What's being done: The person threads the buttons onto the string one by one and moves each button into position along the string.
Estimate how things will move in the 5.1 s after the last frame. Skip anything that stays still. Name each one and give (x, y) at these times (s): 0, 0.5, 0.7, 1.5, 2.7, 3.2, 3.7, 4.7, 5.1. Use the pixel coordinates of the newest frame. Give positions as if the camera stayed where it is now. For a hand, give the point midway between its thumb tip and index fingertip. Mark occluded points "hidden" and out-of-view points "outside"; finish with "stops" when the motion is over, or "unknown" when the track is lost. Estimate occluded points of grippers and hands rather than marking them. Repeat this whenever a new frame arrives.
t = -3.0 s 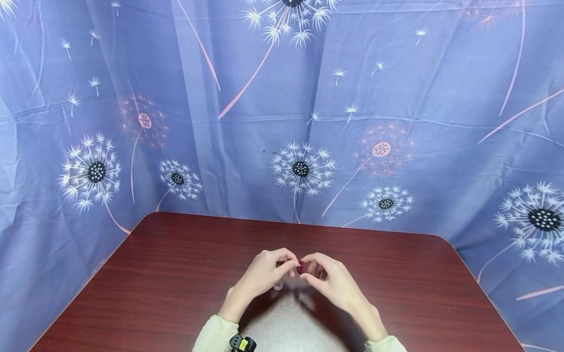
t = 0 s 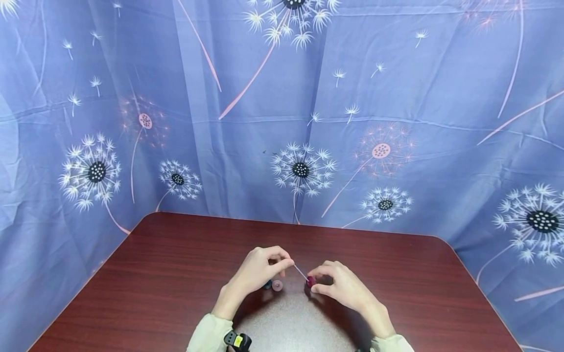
dark red button: (311, 282) (314, 285) (315, 286) (323, 290) stops
thin lilac string: (301, 273) (303, 274) (305, 275) (307, 274) (306, 284) (305, 285) (305, 286) (304, 274) (305, 273)
left hand: (295, 263) (296, 263) (296, 263) (293, 260) (297, 265) (300, 266) (301, 268) stops
right hand: (312, 283) (316, 288) (319, 289) (326, 292) (320, 270) (315, 270) (310, 271) stops

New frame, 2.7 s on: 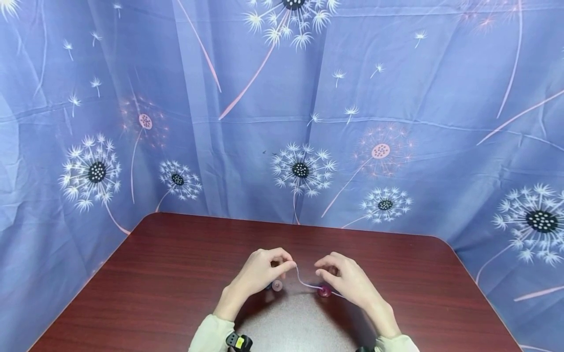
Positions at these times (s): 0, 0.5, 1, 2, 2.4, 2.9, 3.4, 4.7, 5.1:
thin lilac string: (306, 285) (305, 285) (304, 286) (304, 274) (305, 273) stops
left hand: (297, 265) (300, 266) (301, 268) (303, 273) (302, 272) (301, 271) (301, 271) (285, 267) (278, 267)
right hand: (320, 270) (314, 270) (310, 271) (306, 276) (308, 275) stops

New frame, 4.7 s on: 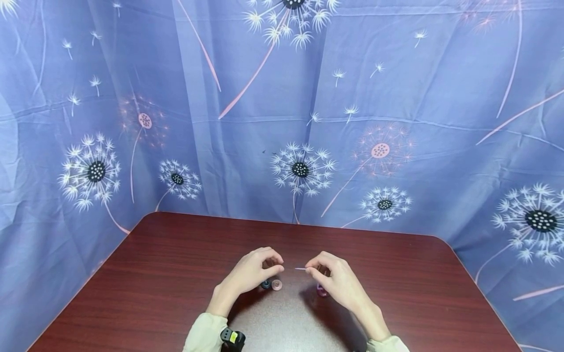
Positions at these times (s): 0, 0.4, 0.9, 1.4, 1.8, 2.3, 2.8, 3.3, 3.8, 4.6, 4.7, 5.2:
olive-brown button: hidden hidden hidden hidden (251, 273) (251, 273) (251, 273) (251, 273) (252, 272) (260, 260) (262, 260) (270, 261)
left hand: (285, 266) (278, 267) (271, 266) (261, 266) (260, 265) (254, 268) (254, 273) (255, 274) (256, 274) (264, 262) (266, 262) (275, 262)

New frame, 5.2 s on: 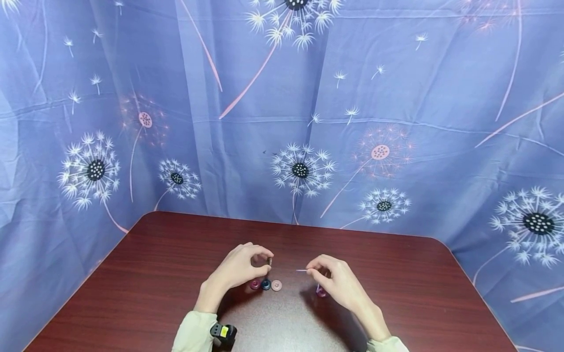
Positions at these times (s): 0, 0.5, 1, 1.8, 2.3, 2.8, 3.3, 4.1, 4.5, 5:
olive-brown button: (270, 261) (277, 263) (283, 264) (292, 269) (294, 270) (296, 271) stops
left hand: (274, 263) (282, 264) (287, 264) (296, 270) (298, 272) (301, 272) (302, 273) (304, 274) (300, 268) (300, 269)

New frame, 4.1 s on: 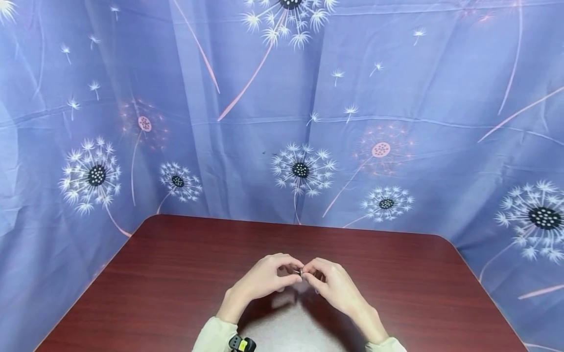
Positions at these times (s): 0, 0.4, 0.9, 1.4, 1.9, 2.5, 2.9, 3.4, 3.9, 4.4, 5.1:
olive-brown button: (300, 272) (300, 271) (301, 273) (302, 273) (303, 272) (304, 270) (306, 272) (308, 280) (312, 284) (316, 290) (314, 291)
left hand: (306, 274) (303, 268) (303, 270) (304, 270) (302, 269) (295, 261) stops
right hand: (305, 276) (304, 275) (303, 277) (302, 275) (303, 273) (305, 272) (306, 274) (308, 281) (312, 287) (317, 290) (318, 289)

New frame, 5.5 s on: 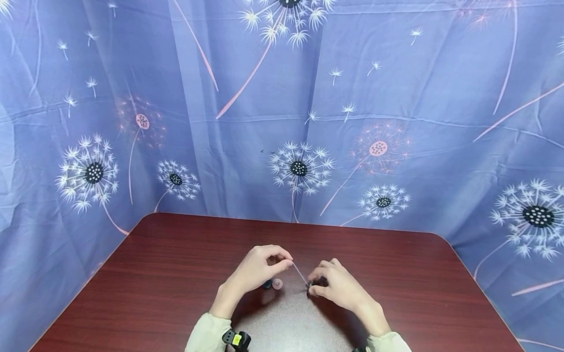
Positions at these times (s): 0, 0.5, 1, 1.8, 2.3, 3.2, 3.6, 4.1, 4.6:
right hand: (312, 287) (310, 289) (310, 291) (310, 291) (312, 291) (310, 273) (302, 272) stops

